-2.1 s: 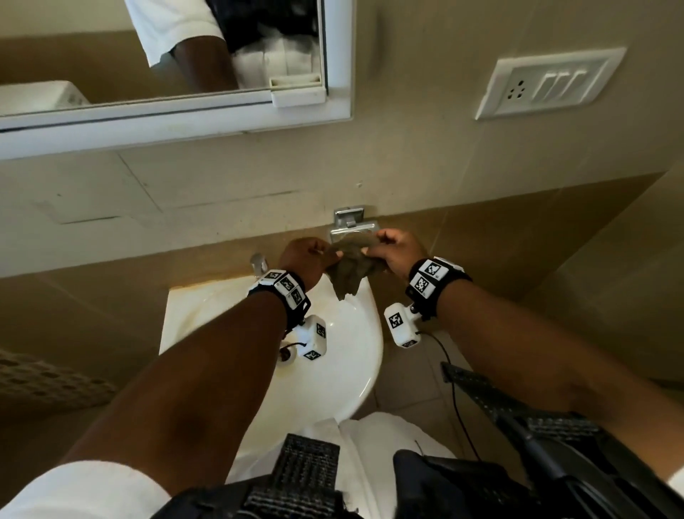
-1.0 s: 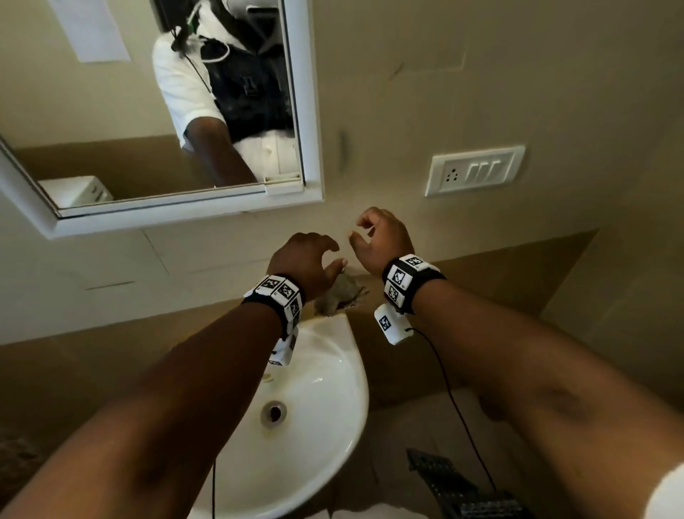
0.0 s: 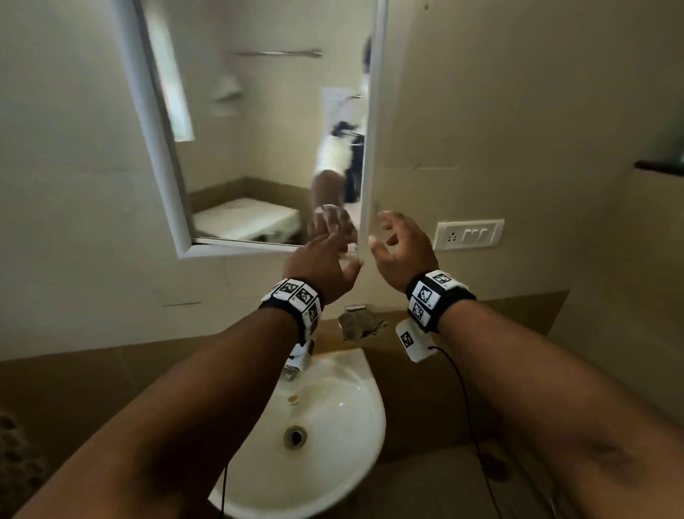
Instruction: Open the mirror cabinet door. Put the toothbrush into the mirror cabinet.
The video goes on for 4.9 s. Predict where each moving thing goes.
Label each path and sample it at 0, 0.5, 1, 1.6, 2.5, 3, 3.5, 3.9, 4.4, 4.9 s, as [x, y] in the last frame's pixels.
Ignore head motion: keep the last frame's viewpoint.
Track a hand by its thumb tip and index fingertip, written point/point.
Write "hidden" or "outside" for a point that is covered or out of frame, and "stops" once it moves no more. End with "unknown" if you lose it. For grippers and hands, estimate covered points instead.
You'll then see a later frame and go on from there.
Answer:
mirror cabinet door: [273, 112] [228, 97] [114, 106] [59, 111] stops
pink-purple toothbrush: hidden hidden hidden hidden hidden hidden hidden hidden outside [63, 517]
left hand: [363, 259]/[349, 244] [298, 165]/[257, 137] [125, 274]/[78, 243] outside unknown
right hand: [374, 239]/[379, 214] [303, 152]/[290, 146] [160, 253]/[108, 190] outside unknown

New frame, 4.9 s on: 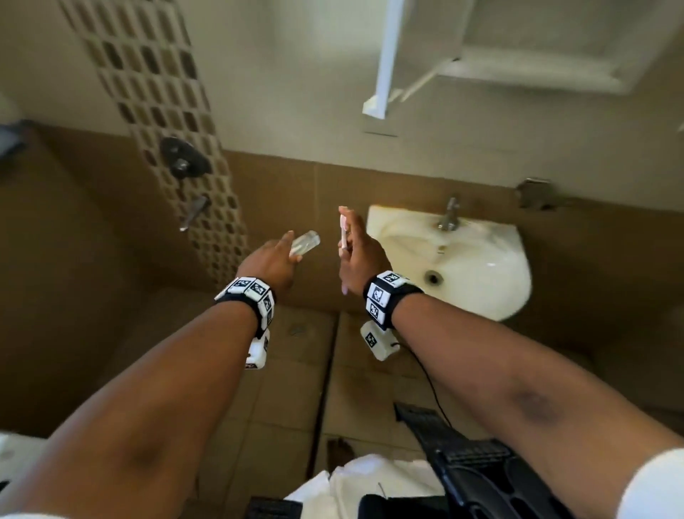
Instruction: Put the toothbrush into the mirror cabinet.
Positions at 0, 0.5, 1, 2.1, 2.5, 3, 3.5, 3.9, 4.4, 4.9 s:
pink-purple toothbrush: [343, 248] [515, 104] outside outside outside outside stops
small clear bottle with pink pump: [303, 244] [434, 178] outside outside outside outside outside outside outside hidden
left hand: [298, 253]/[290, 231] [427, 182]/[415, 160] outside outside outside outside outside outside [502, 27]/outside [435, 174]/[413, 141]
right hand: [346, 250]/[340, 208] [530, 87]/[551, 17] outside unknown

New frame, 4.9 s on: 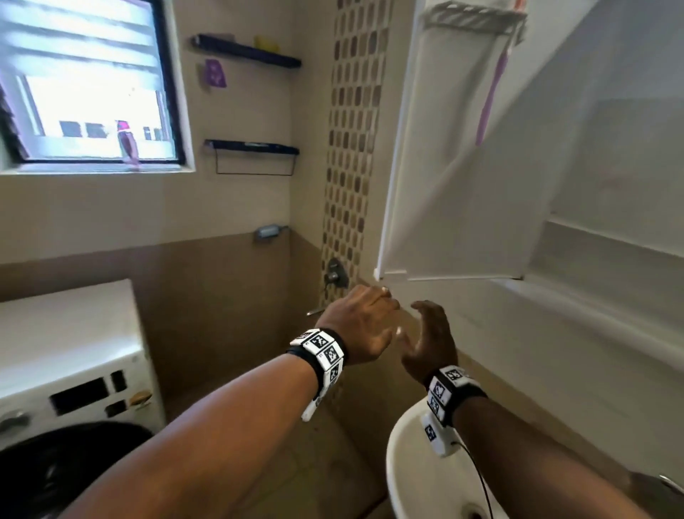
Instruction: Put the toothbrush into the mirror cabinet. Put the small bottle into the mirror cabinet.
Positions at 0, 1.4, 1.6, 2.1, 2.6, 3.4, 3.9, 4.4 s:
small white bottle with blue cap: hidden hidden hidden hidden hidden [256, 143] [260, 135] [265, 127]
left hand: [392, 337]/[392, 306] [106, 262]/[116, 249] [119, 231]/[128, 219] [195, 170]/[193, 153] [222, 159]/[220, 155] [252, 144]/[253, 141] [263, 143]/[259, 148] [264, 137]/[265, 121]
right hand: [400, 333]/[409, 306] [157, 257]/[156, 259] [171, 216]/[170, 220] [221, 170]/[227, 170] [237, 158]/[242, 157] [259, 141]/[268, 140] [262, 144]/[270, 148] [269, 137]/[268, 141]

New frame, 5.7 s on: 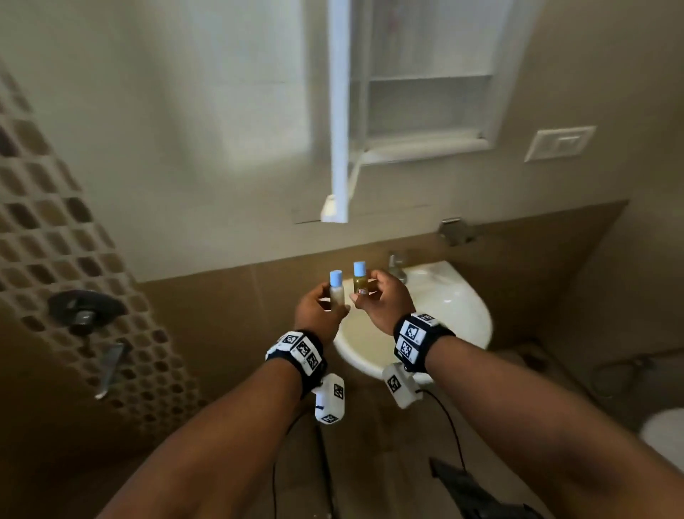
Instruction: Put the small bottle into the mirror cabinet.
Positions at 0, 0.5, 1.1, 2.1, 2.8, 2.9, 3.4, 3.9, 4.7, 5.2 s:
small white bottle with blue cap: [337, 290] [421, 204] [427, 120] outside outside outside outside outside outside hidden
small amber bottle with blue cap: [360, 279] [457, 210] [434, 119] outside hidden hidden hidden outside outside hidden
left hand: [348, 309]/[340, 289] [427, 226]/[418, 197] [432, 139]/[420, 111] outside outside outside outside outside [420, 37]/[410, 58] [378, 248]/[373, 252]
right hand: [351, 299]/[359, 284] [448, 224]/[451, 209] [429, 135]/[429, 116] outside outside outside outside outside [418, 35]/[421, 27] [372, 230]/[381, 230]

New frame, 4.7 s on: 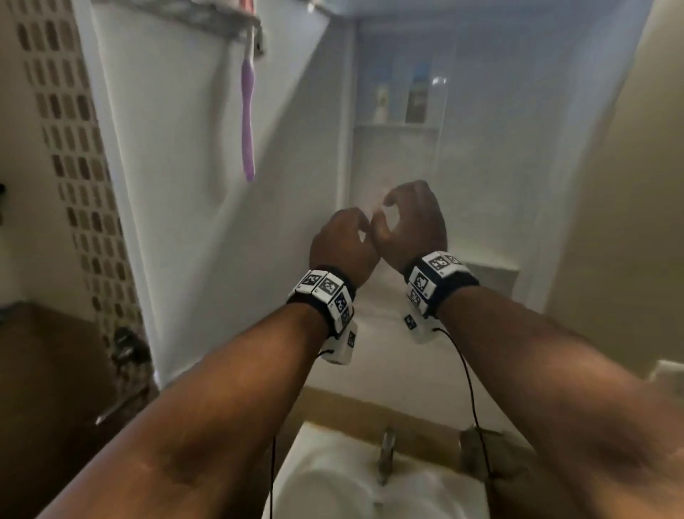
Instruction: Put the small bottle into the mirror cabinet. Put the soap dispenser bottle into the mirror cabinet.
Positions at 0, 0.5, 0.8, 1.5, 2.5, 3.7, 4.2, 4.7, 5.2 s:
left hand: [378, 217]/[369, 233] [279, 427]/[278, 428] [141, 485]/[143, 492] outside outside outside outside outside outside
right hand: [379, 214]/[387, 207] [287, 401]/[294, 406] [151, 466]/[166, 470] outside outside outside outside outside outside

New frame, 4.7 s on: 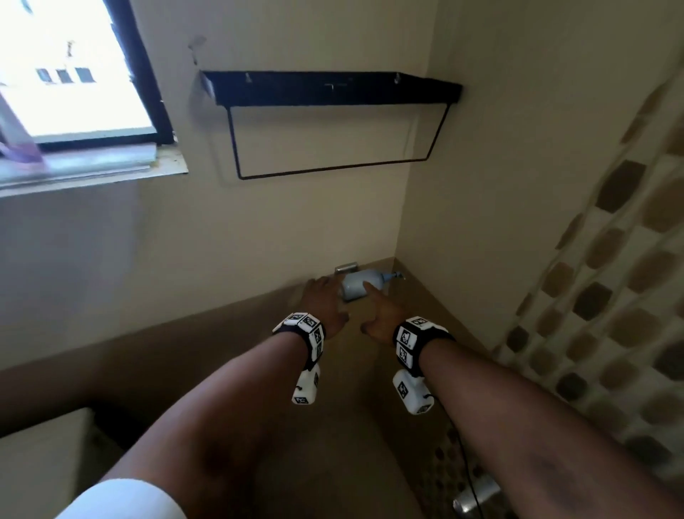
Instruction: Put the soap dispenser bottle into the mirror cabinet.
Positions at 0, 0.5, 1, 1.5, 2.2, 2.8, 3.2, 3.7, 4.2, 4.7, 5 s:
purple shower gel bottle with pink cap: [13, 134] [13, 134] [13, 134] outside outside [278, 333] outside hidden hidden hidden hidden
left hand: [349, 312]/[341, 282] [217, 321]/[192, 274] outside outside outside [274, 406]/[259, 353] outside unknown
right hand: [364, 325]/[368, 281] [232, 337]/[222, 282] [10, 240]/outside outside/[21, 88] outside/[20, 167] [271, 396]/[266, 382] outside unknown

